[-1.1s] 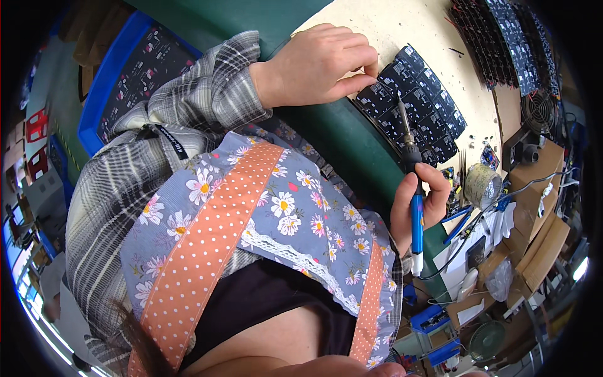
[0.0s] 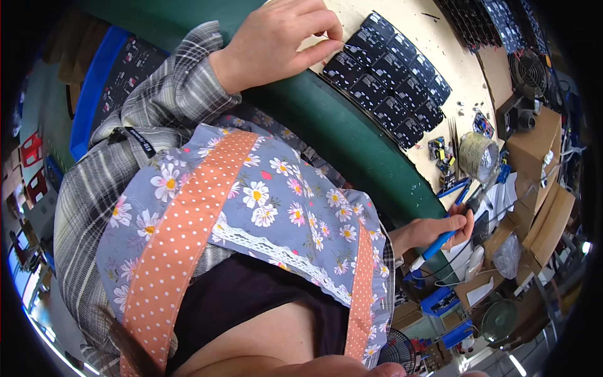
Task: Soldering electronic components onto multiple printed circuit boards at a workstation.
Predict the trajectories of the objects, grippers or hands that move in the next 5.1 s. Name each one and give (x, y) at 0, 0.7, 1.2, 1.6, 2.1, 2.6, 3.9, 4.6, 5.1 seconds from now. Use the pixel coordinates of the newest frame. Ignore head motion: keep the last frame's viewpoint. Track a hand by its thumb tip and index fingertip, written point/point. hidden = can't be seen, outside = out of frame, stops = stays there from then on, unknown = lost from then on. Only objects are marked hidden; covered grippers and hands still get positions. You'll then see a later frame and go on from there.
blue-handled soldering iron: (454, 224) (445, 193) (445, 189) (445, 193) (446, 193) (450, 196) (444, 196) (443, 192) (444, 189)
black circuit board panel: (504, 21) (504, 21) (504, 21) (504, 21) (504, 21) (504, 21) (504, 21) outside (494, 13)
thin solder wire: (351, 47) hidden hidden hidden (335, 50) hidden hidden hidden hidden
left hand: (338, 44)/(328, 36) (364, 110)/(420, 90) (369, 103)/(415, 84) (359, 95)/(408, 73) (315, 49)/(312, 44) (415, 83)/(435, 49) unknown
right hand: (466, 221)/(468, 214) (456, 201)/(451, 190) (457, 197)/(452, 185) (457, 199)/(453, 186) (459, 198)/(453, 186) (460, 200)/(458, 188) (449, 200)/(448, 191) (450, 197)/(447, 185) (450, 191)/(449, 182)

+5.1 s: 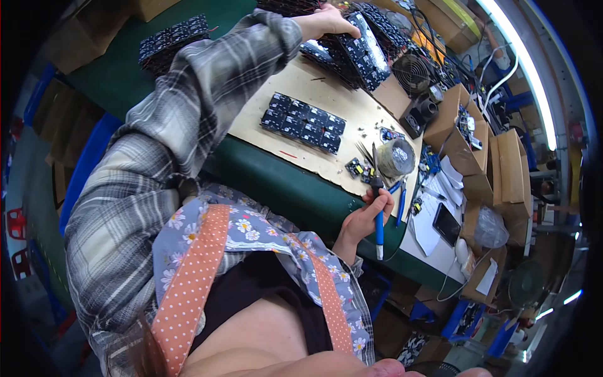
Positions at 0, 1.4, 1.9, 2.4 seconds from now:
blue-handled soldering iron: (378, 198) (388, 130) (383, 125) (348, 173)
black circuit board panel: (367, 50) (324, 116) (312, 118) (289, 123)
left hand: (352, 34)/(326, 11) (307, 102)/(307, 79) (290, 104)/(279, 77) (257, 121)/(257, 107)
right hand: (383, 196)/(379, 191) (398, 121)/(390, 114) (386, 115)/(385, 109) (352, 183)/(359, 171)

